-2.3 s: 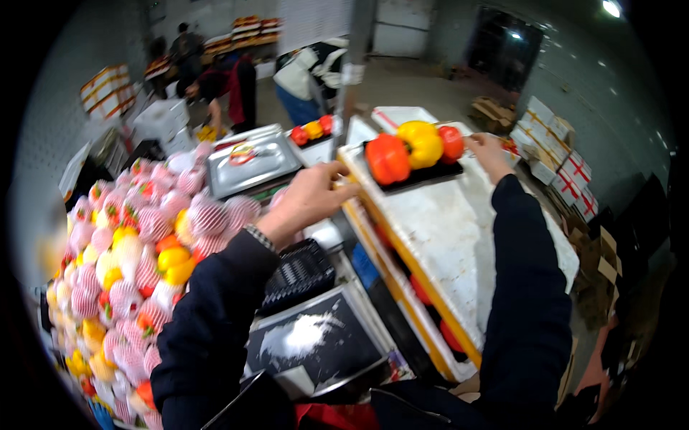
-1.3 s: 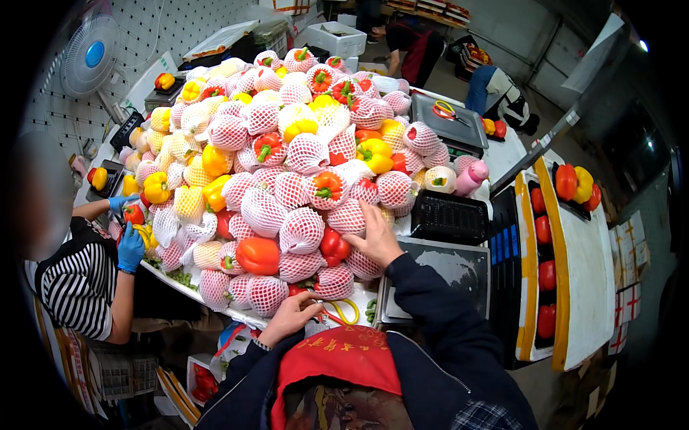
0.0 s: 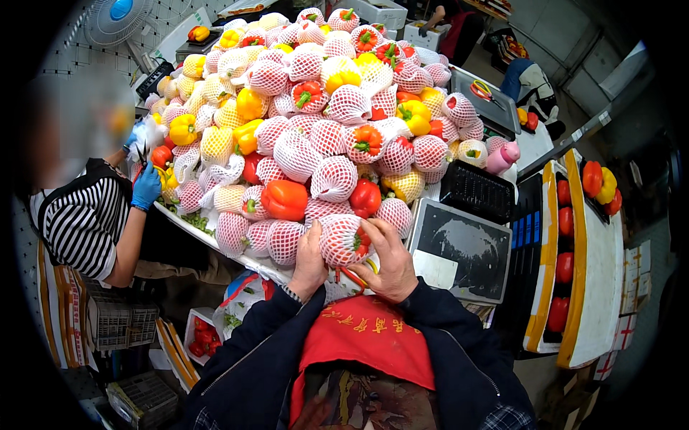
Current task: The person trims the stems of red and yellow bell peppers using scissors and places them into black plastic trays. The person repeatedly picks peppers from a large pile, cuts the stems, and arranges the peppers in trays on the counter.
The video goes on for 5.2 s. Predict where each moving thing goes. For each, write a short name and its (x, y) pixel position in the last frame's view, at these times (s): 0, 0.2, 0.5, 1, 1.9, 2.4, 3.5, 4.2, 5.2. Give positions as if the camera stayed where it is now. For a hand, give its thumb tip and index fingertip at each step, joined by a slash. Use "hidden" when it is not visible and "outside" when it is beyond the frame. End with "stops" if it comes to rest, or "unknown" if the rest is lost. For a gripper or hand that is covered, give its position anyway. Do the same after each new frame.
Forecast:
small orange-red bell pepper: (344, 240) (343, 245) (347, 254) (359, 271) (418, 275) (465, 248) (480, 249) stops
large red bell pepper: (334, 177) (334, 177) (334, 177) (334, 177) (334, 177) (334, 177) (337, 177) (345, 199) (355, 241)
white foam net sleeve: (339, 239) (336, 245) (335, 253) (344, 262) (278, 205) (279, 207) hidden (318, 244) (263, 250)
white foam net sleeve: (334, 177) (334, 177) (334, 177) (334, 177) (334, 177) (334, 177) (337, 177) (335, 199) (281, 223)
left hand: (314, 222)/(337, 223) (313, 225)/(333, 227) (314, 228)/(323, 237) (322, 220)/(333, 231) (252, 201)/(272, 190) (253, 203)/(265, 195) (348, 207)/(340, 165) (312, 190)/(325, 180) (247, 197)/(255, 206)
right hand: (350, 267)/(364, 222) (353, 269)/(356, 232) (353, 274)/(364, 235) (352, 298)/(351, 248) (407, 308)/(430, 242) (455, 261)/(479, 237) (409, 250)/(413, 235) (381, 228)/(387, 205) (379, 251)/(379, 242)

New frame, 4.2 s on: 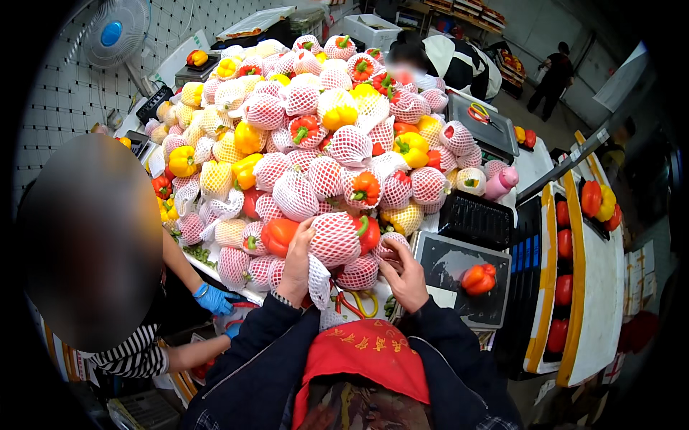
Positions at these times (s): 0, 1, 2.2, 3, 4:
large red bell pepper: (344, 238) (355, 278) (362, 279) (360, 286) (326, 317)
white foam net sleeve: (319, 282) (266, 288) (246, 353) hidden hidden
white foam net sleeve: (335, 239) (282, 262) (243, 339) (245, 339) hidden
left hand: (311, 230)/(324, 219) (248, 236)/(256, 246) (277, 327)/(267, 324) (275, 338)/(272, 333) (310, 338)/(291, 295)
right hand: (380, 265)/(386, 241) (379, 286)/(378, 278) (381, 286)/(377, 283) (380, 293)/(377, 289) (351, 317)/(349, 315)

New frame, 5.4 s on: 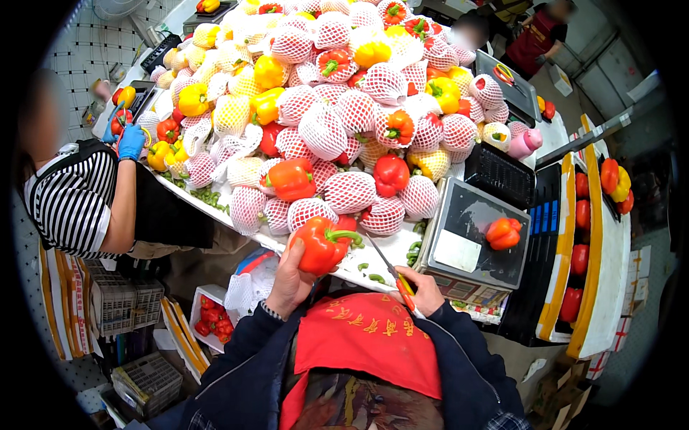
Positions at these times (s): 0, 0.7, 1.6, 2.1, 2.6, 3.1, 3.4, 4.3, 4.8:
large red bell pepper: (320, 245) (341, 244) (387, 255) (432, 255) (467, 236) stops
scissors with orange and yellow handles: (394, 274) (395, 276) (424, 252) (459, 255) (501, 281) (488, 260) (491, 261) (491, 243) (437, 223)
yellow bell pepper: (442, 94) (442, 94) (442, 94) (442, 94) (442, 94) (442, 94) (448, 96) (436, 135) (399, 215)
left hand: (298, 240)/(312, 226) (340, 259)/(324, 221) (388, 283)/(381, 227) (424, 282)/(429, 226) (457, 257)/(468, 215) (442, 174)/(448, 156) (446, 114)/(458, 93) (418, 115)/(435, 121) (371, 195)/(397, 208)
right hand: (390, 294)/(395, 268) (393, 290)/(394, 266) (416, 252)/(404, 236) (452, 255)/(438, 242) (485, 286)/(487, 270) (473, 271)/(470, 252) (475, 272)/(476, 251) (455, 257)/(473, 228) (419, 222)/(424, 203)

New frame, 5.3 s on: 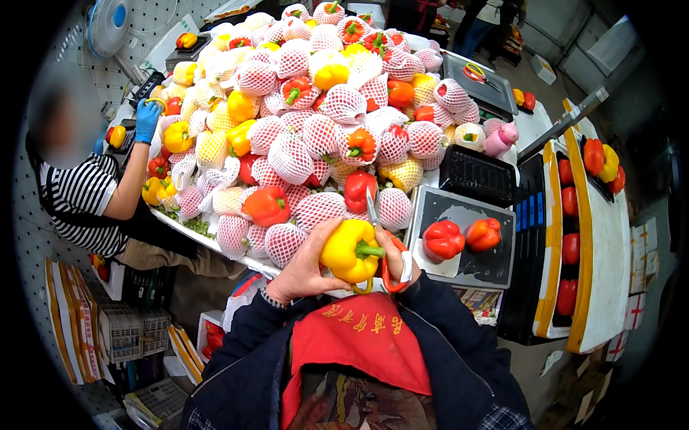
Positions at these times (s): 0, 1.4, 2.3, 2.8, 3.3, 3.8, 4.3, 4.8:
scissors with orange and yellow handles: (381, 235) (371, 280) (366, 246) (355, 231) (357, 231) (358, 232) (356, 225) (357, 224)
yellow bell pepper: (351, 250) (318, 248) (325, 248) (347, 259) (352, 257) (374, 283) (357, 258) (354, 255)
left hand: (350, 290)/(339, 217) (329, 274)/(307, 223) (287, 244)/(325, 236) (333, 257)/(342, 235) (343, 254)/(344, 232) (364, 285)/(367, 252) (327, 260)/(350, 229) (328, 245)/(347, 230)
right hand: (380, 226)/(357, 233) (364, 294)/(369, 275) (364, 269)/(376, 241) (351, 242)/(352, 230) (361, 240)/(360, 217) (349, 246)/(342, 243) (388, 243)/(368, 226) (362, 274)/(367, 226)

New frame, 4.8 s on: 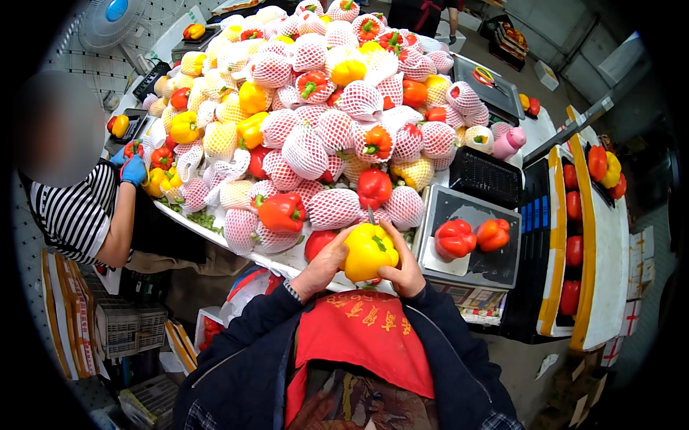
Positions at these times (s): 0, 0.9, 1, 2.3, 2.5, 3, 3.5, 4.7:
scissors with orange and yellow handles: (372, 221) (368, 221) (368, 221) (374, 237) (374, 239) (373, 236) (373, 231) (371, 223)
yellow bell pepper: (369, 253) (368, 251) (369, 251) (384, 269) (382, 271) (374, 270) (369, 265) (384, 252)
red bell pepper in foam net: hidden hidden hidden (277, 306) (274, 309) (278, 305) (268, 309) (244, 173)
left hand: (343, 242)/(360, 227) (278, 302)/(270, 303) (277, 306)/(269, 305) (271, 306)/(272, 303) (265, 305)/(265, 301) (277, 302)/(282, 300) (260, 307)/(273, 302) (289, 234)/(276, 208)
right hand: (379, 271)/(381, 224) (388, 265)/(386, 223) (389, 266)/(387, 224) (404, 283)/(399, 242) (403, 285)/(396, 245) (393, 284)/(388, 244) (387, 277)/(382, 239) (404, 268)/(403, 227)

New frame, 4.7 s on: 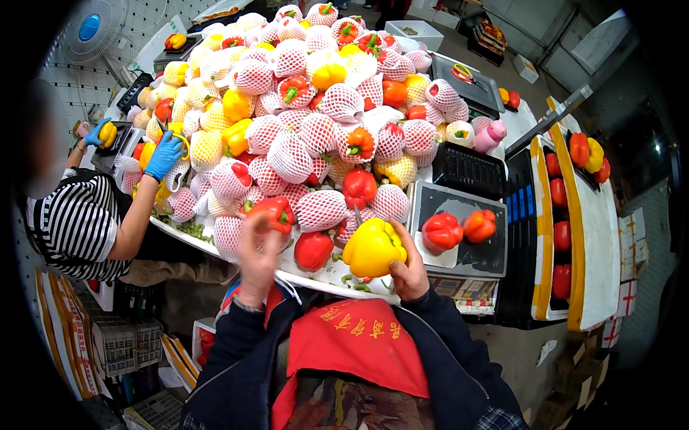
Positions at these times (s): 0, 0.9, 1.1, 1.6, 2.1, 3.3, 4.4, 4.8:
scissors with orange and yellow handles: (358, 220) (360, 220) (360, 220) (361, 220) (399, 269) (379, 244) (374, 247) (371, 245)
yellow bell pepper: (374, 248) (371, 253) (367, 249) (375, 256) (371, 253) (467, 257) (503, 248) (503, 248)
left hand: (279, 236)/(265, 211) (362, 247)/(369, 219) (351, 233)/(363, 220) (376, 267)/(372, 227) (361, 251)/(365, 220) (395, 239)/(401, 250) (381, 256)/(384, 264) (378, 253)/(381, 259)
right hand: (394, 262)/(390, 223) (406, 242)/(373, 247) (403, 244)/(372, 252) (377, 262)/(392, 232) (415, 242)/(398, 242) (466, 279)/(491, 244) (501, 268)/(517, 266) (511, 261)/(524, 252)

